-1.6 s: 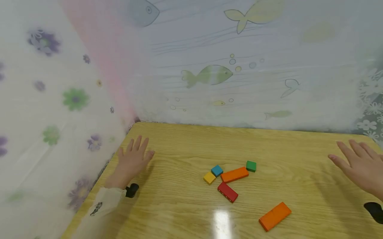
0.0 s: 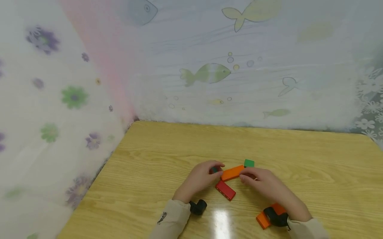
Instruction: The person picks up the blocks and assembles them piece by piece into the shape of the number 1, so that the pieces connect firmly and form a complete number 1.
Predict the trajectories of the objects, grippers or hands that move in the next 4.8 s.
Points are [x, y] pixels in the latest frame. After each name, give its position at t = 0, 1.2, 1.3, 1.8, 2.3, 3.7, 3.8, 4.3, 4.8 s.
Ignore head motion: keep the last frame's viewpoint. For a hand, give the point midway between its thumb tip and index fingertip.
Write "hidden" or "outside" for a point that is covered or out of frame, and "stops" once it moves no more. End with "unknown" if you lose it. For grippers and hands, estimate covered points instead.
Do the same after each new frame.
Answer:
long orange block: [233, 173] [234, 174] [234, 174] [233, 175] [230, 181] [231, 184] stops
red rectangular block: [226, 191] [224, 194] [225, 195] [228, 195] [235, 177] [238, 168] stops
left hand: [223, 169] [227, 175] [227, 176] [223, 178] [222, 182] [221, 185] stops
right hand: [237, 177] [222, 195] [223, 197] [226, 195] [231, 176] [235, 167] stops

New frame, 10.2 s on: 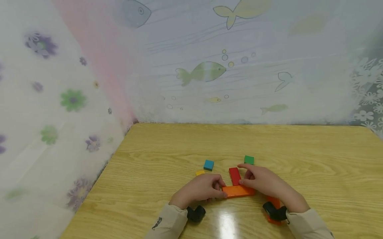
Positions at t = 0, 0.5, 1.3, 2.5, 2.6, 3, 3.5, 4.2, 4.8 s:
right hand: [235, 174] [234, 174] [235, 176] [234, 175] [234, 174] [236, 173] [242, 168] [251, 166] [262, 179]

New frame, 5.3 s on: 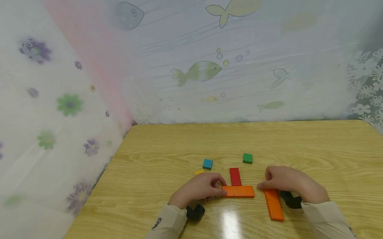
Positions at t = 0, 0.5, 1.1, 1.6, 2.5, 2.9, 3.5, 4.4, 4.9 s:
long orange block: [274, 202] [269, 199] [267, 198] [267, 197] [260, 185] [257, 179] [250, 171] [238, 151] [234, 152]
right hand: [262, 185] [259, 183] [257, 182] [256, 181] [254, 171] [255, 163] [251, 155] [236, 141] [231, 139]

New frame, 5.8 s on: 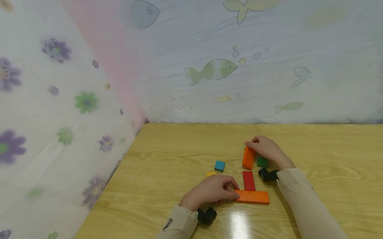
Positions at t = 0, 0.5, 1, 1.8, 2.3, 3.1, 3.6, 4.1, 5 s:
right hand: [246, 145] [246, 147] [245, 148] [243, 149] [243, 149] [243, 150] [246, 150] [256, 153] [254, 157]

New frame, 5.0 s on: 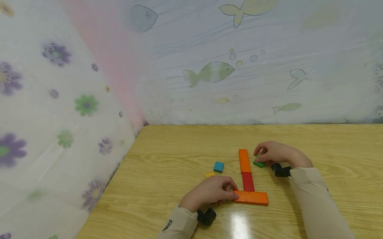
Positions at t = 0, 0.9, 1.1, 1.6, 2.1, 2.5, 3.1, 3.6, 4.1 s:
small green block: [259, 162] [258, 161] [259, 160] [258, 158] [258, 156] [258, 155] [257, 154] [255, 154] [255, 151]
right hand: [252, 158] [252, 160] [252, 157] [251, 154] [252, 153] [252, 152] [251, 150] [250, 150] [251, 145]

